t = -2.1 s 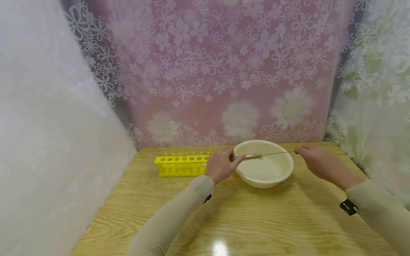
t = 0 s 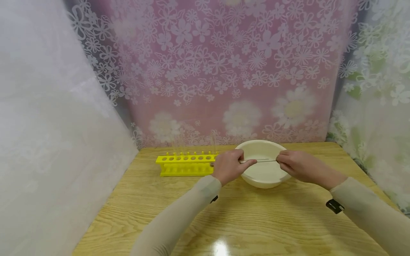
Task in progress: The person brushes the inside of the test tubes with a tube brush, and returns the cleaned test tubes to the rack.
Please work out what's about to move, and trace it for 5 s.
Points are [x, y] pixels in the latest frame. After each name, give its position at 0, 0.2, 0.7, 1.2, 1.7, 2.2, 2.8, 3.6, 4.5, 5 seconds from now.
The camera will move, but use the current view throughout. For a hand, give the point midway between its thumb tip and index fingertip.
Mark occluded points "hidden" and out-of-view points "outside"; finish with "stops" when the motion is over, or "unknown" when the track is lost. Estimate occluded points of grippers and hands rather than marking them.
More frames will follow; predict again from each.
wire-handled tube brush: [245, 162] [258, 158] [272, 157] [276, 157] [272, 156] [264, 159] [242, 163] [246, 164] [275, 158] [296, 154]
clear glass test tube: [239, 162] [231, 161] [233, 161] [233, 162] [231, 162] [235, 162] [238, 163] [239, 163] [225, 164] [220, 164]
left hand: [253, 163] [247, 162] [246, 161] [245, 162] [243, 161] [246, 162] [251, 164] [252, 166] [238, 164] [232, 163]
right hand: [282, 165] [295, 161] [311, 156] [314, 155] [311, 154] [301, 156] [276, 164] [279, 165] [312, 154] [333, 149]

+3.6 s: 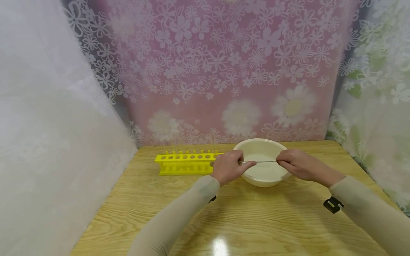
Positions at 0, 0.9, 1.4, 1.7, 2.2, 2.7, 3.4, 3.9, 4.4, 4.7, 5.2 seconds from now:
wire-handled tube brush: [245, 163] [275, 156] [295, 153] [299, 159] [300, 161] stops
clear glass test tube: [239, 162] [225, 162] [219, 163] [221, 163] [223, 160] [226, 158] [228, 157] [229, 157] [229, 156] [228, 157] [223, 150]
left hand: [252, 164] [237, 162] [232, 162] [232, 161] [235, 160] [238, 160] [241, 158] [242, 158] [243, 159] [243, 158] [241, 152]
right hand: [279, 164] [312, 153] [333, 148] [338, 149] [338, 150] [339, 149] [337, 152] stops

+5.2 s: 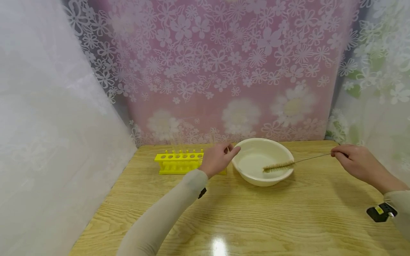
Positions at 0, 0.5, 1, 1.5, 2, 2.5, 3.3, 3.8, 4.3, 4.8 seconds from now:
wire-handled tube brush: [297, 161] [296, 162] [296, 162] [295, 162] [295, 162] [294, 162] [293, 162] [293, 162] [287, 161] [283, 162]
clear glass test tube: [223, 149] [211, 137] [197, 125] [196, 127] [197, 132] [201, 135] [204, 141] [205, 147] stops
left hand: [241, 152] [223, 131] [204, 127] [205, 129] [207, 133] [210, 136] [213, 145] [214, 149] [214, 150] [209, 152]
right hand: [334, 152] [332, 152] [332, 153] [332, 153] [331, 153] [331, 153] [329, 152] [328, 150] [320, 150] [314, 151]

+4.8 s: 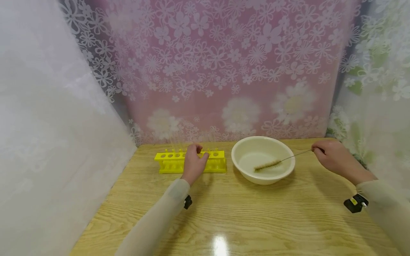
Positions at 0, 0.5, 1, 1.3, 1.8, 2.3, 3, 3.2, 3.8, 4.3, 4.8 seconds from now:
wire-handled tube brush: [284, 160] [284, 160] [284, 158] [285, 157] [285, 154] [286, 151] [288, 151] stops
clear glass test tube: [181, 146] [181, 146] [181, 146] [181, 146] [180, 146] [180, 143] [179, 133] [179, 131] [192, 132] [211, 144] [221, 147]
left hand: [209, 151] [195, 148] [187, 146] [187, 146] [187, 145] [188, 143] [186, 134] [187, 131] [203, 132] [222, 138] [236, 146]
right hand: [315, 148] [316, 149] [316, 147] [317, 144] [320, 141] [321, 140] [323, 139] stops

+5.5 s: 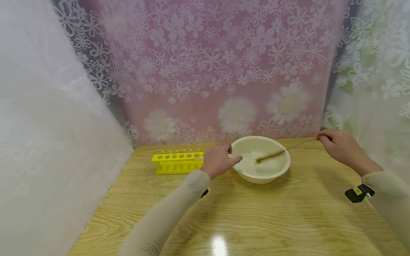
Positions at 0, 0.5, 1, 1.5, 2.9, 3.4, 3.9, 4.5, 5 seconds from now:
wire-handled tube brush: [286, 150] [287, 147] [287, 146] [285, 146] [263, 153] [252, 154] [237, 157] stops
clear glass test tube: [224, 155] [226, 157] [226, 158] [227, 157] [232, 158] stops
left hand: [240, 156] [241, 158] [241, 157] [243, 157] [247, 158] [248, 158] stops
right hand: [321, 135] [324, 135] [325, 135] [323, 136] [298, 143] [286, 146] [270, 150] [270, 151] [275, 157]

